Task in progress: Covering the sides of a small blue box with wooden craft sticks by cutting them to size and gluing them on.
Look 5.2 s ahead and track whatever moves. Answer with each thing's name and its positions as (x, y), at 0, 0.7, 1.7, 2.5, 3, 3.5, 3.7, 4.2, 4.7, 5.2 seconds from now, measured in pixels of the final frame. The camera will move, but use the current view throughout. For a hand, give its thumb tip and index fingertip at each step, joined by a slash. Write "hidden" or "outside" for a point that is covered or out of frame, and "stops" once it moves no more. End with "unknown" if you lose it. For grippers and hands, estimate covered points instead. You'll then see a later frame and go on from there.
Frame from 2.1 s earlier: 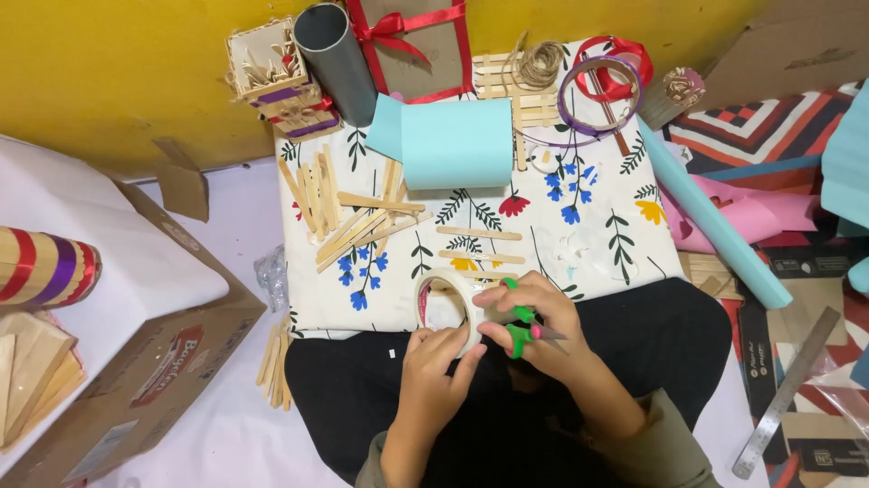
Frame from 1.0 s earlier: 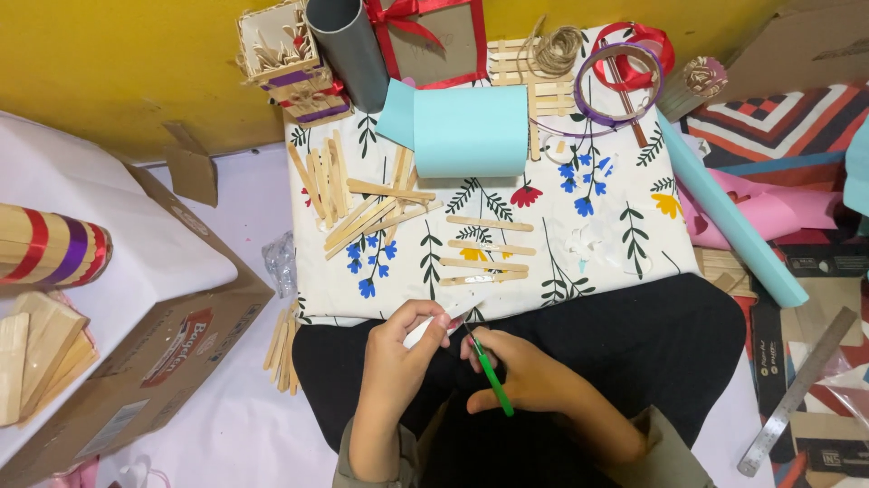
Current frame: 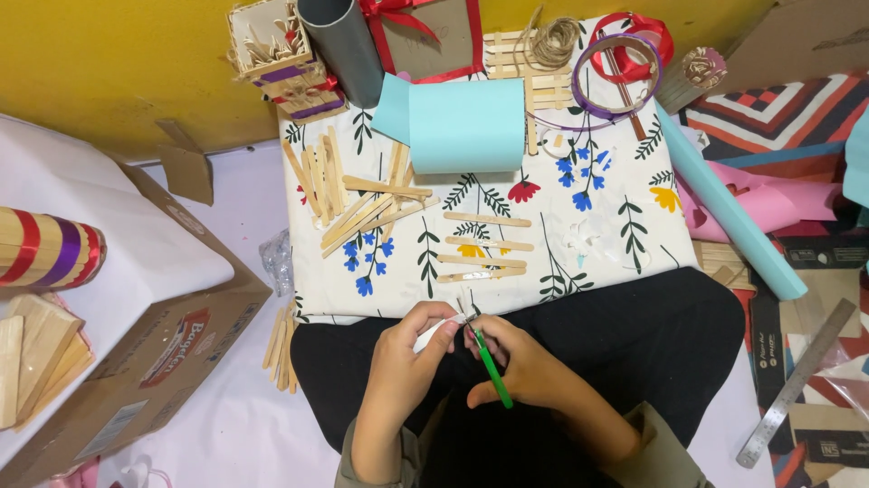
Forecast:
white tape roll: (429, 335) (380, 266) stops
green-handled scissors: (485, 355) (504, 333) (499, 362) (501, 359) (497, 357) (494, 356) (500, 350) (534, 310) (579, 237) (580, 234)
narrow white tape strip: hidden (474, 303) (459, 308) (478, 308) (475, 308) (482, 315) (481, 329) (486, 345) (478, 322) (483, 320)
narrow white tape strip: hidden hidden hidden hidden hidden (475, 318) (476, 333) (464, 355) (472, 327) (477, 327)
left hand: (453, 327)/(457, 322) (425, 297)/(433, 291) (465, 329)/(462, 321) (479, 336)/(452, 308) (476, 333)/(450, 307) (478, 338)/(456, 311) (480, 352)/(462, 323) (471, 345)/(480, 328) (473, 345)/(473, 312) (482, 346)/(479, 306)
right hand: (469, 408)/(468, 348) (493, 367)/(507, 310) (481, 417)/(484, 367) (488, 417)/(490, 375) (477, 407)/(498, 382) (469, 405)/(486, 370) (487, 398)/(494, 331) (541, 316)/(533, 285) (603, 275)/(589, 206) (521, 327)/(508, 305)

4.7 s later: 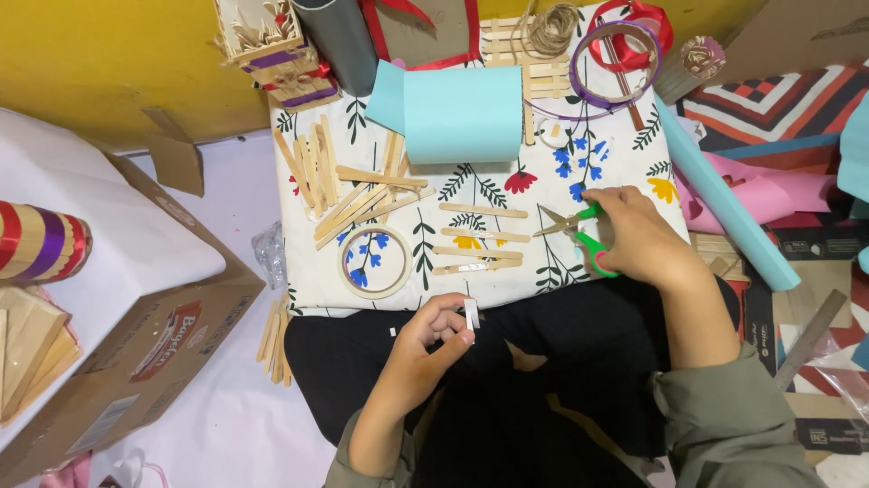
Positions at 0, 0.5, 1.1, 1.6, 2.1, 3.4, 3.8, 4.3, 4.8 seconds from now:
narrow white tape strip: (474, 313) (479, 312) (491, 299) (507, 264) (517, 264) (475, 267) stops
narrow white tape strip: (468, 319) (474, 318) (485, 327) (450, 283) (429, 287) hidden hidden hidden hidden
left hand: (469, 337)/(469, 303) (479, 338)/(475, 298) (485, 350)/(484, 294) (465, 324)/(461, 284) (475, 307)/(472, 312) (441, 283)/(461, 272) (438, 282)/(461, 269) (433, 275)/(466, 267) (435, 278)/(467, 265)
right hand: (600, 265)/(586, 196) (518, 318)/(505, 296) (497, 292)/(500, 285) (518, 279)/(515, 280) (505, 307)/(509, 257) (498, 266)/(497, 272) (499, 264)/(500, 269) (497, 265)/(503, 269) (526, 252)/(533, 250)

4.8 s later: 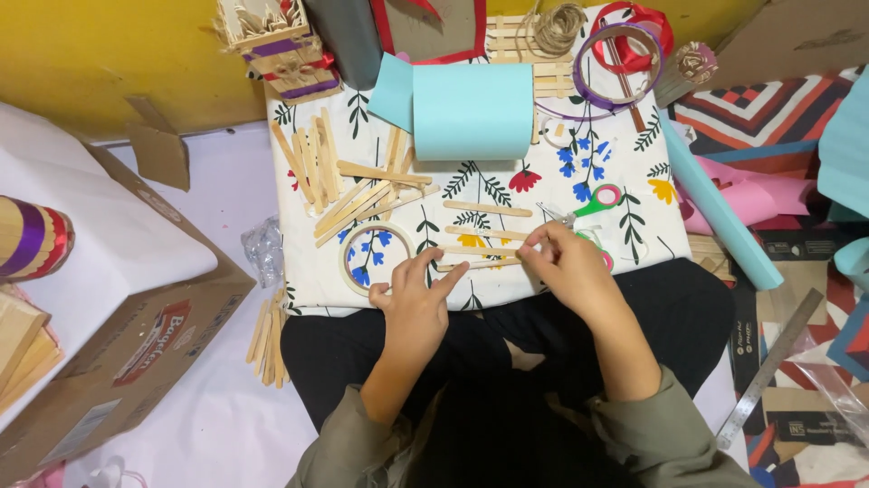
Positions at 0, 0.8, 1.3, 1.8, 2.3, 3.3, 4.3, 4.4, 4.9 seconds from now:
narrow white tape strip: hidden (454, 275) (481, 253) (480, 251) (481, 250) (481, 250) hidden hidden (481, 254)
left hand: (435, 280)/(468, 266) (476, 332)/(452, 275) (443, 274)/(468, 255) (441, 271)/(467, 250) (443, 272)/(468, 249) (444, 282)/(470, 252) (413, 284)/(405, 272) (415, 287)/(398, 270) (377, 278)/(379, 260)
right hand: (526, 254)/(533, 252) (517, 286)/(515, 284) (502, 261)/(502, 263) (503, 255)/(501, 260) (501, 255)/(501, 260) (504, 254)/(519, 261) (426, 265)/(428, 259) (429, 271)/(434, 268) (552, 236)/(552, 214)

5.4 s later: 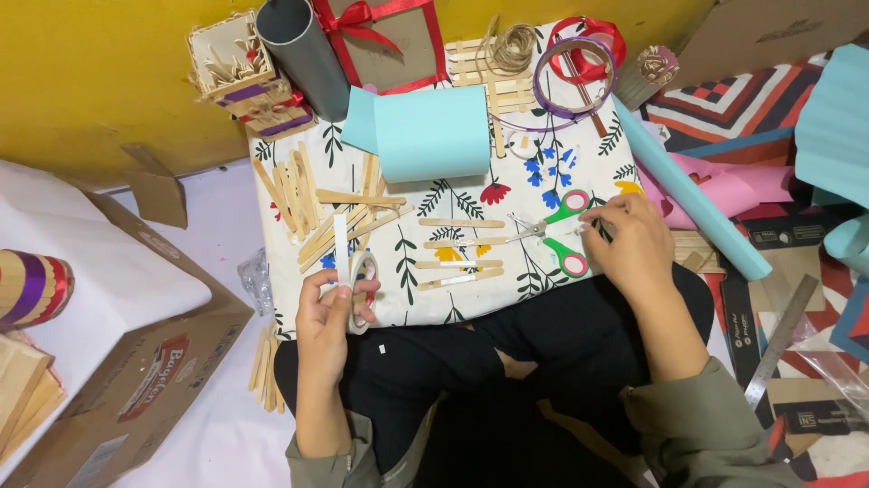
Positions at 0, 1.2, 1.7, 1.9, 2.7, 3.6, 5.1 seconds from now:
white tape roll: (361, 291) (358, 292) (363, 292) (371, 302) (396, 338) (348, 292) (353, 292)
green-handled scissors: (553, 229) (560, 231) (597, 213) (519, 308) (465, 345) (503, 317) (484, 372)
narrow white tape strip: (341, 244) (342, 240) (359, 244) (376, 253) (452, 293) (476, 280) (460, 311)
left hand: (342, 287)/(341, 273) (332, 288)/(334, 272) (343, 286)/(344, 277) (372, 291)/(376, 290) (416, 322)/(420, 321) (397, 301)/(370, 266) (462, 332)/(404, 273)
right hand: (587, 232)/(588, 224) (582, 251)/(568, 221) (587, 261)/(583, 205) (501, 362)/(504, 303) (454, 404)/(460, 355) (494, 347)/(504, 297) (463, 427)/(464, 372)

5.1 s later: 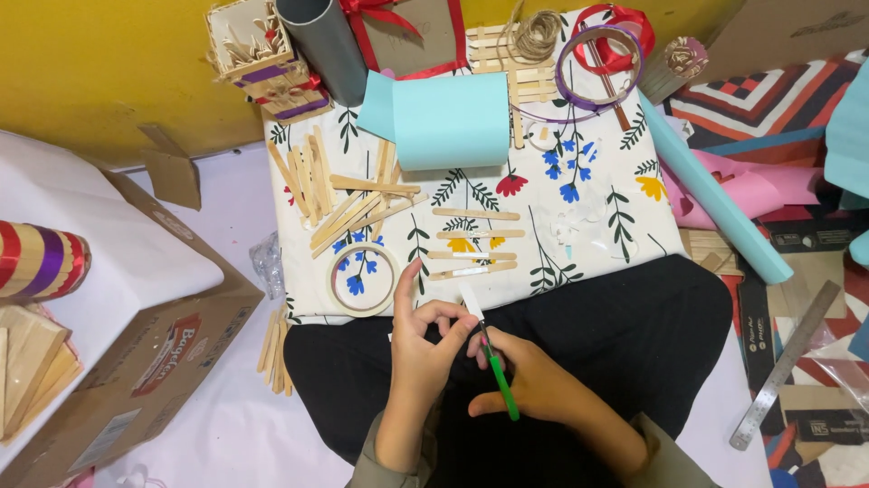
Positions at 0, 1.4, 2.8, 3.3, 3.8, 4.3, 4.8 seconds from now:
green-handled scissors: (494, 363) (492, 357) (568, 234) (567, 202) stops
narrow white tape strip: (471, 301) (476, 310) (462, 317) (477, 318) (501, 262) (489, 221) (478, 214)
narrow white tape strip: hidden (468, 309) (460, 329) (477, 333) (464, 317) (439, 193) (449, 183)
left hand: (473, 322)/(416, 260) (477, 324)/(452, 281) (463, 328)/(468, 321) (477, 333)/(486, 322) (469, 344)/(475, 323) (446, 232)/(441, 191) (457, 217)/(451, 183)
right hand: (471, 417)/(473, 362) (467, 399)/(490, 388) (587, 270)/(579, 217) (492, 332)/(487, 312) (517, 264)/(513, 261) (514, 225)/(511, 232) (502, 216)/(500, 224)

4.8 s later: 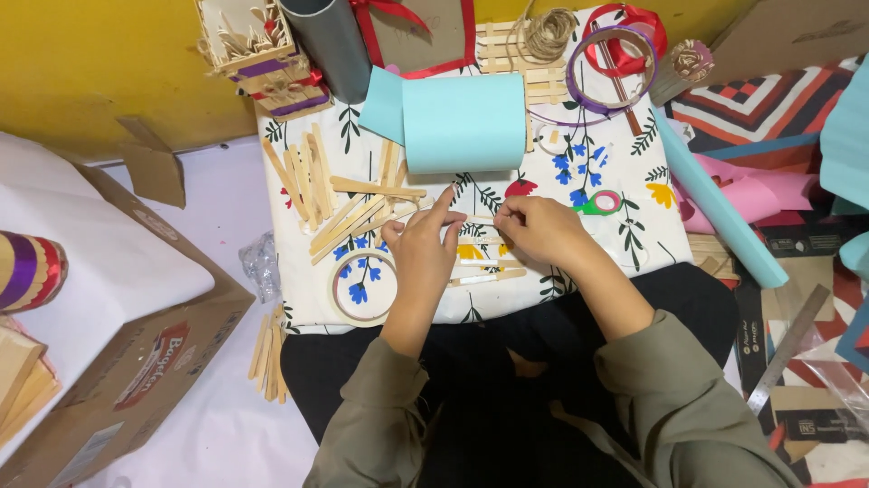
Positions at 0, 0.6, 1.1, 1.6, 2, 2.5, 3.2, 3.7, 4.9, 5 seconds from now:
narrow white tape strip: (451, 188) (450, 182) (449, 180) (447, 180) (443, 193) (475, 254) (478, 244) stops
left hand: (458, 223)/(453, 188) (461, 220)/(450, 185) (470, 218)/(449, 184) (471, 219)/(447, 184) (454, 223)/(444, 193) (491, 313)/(471, 249) (451, 274)/(468, 250) (443, 276)/(469, 245) (450, 271)/(470, 241) (450, 271)/(470, 241)
right hand: (505, 223)/(501, 230) (503, 221)/(502, 229) (504, 222)/(506, 229) (496, 222)/(514, 225) (507, 218)/(520, 226) (499, 255)/(487, 245) (503, 254)/(503, 255) (499, 247)/(502, 253) (501, 239)/(506, 246) (502, 240)/(509, 247)

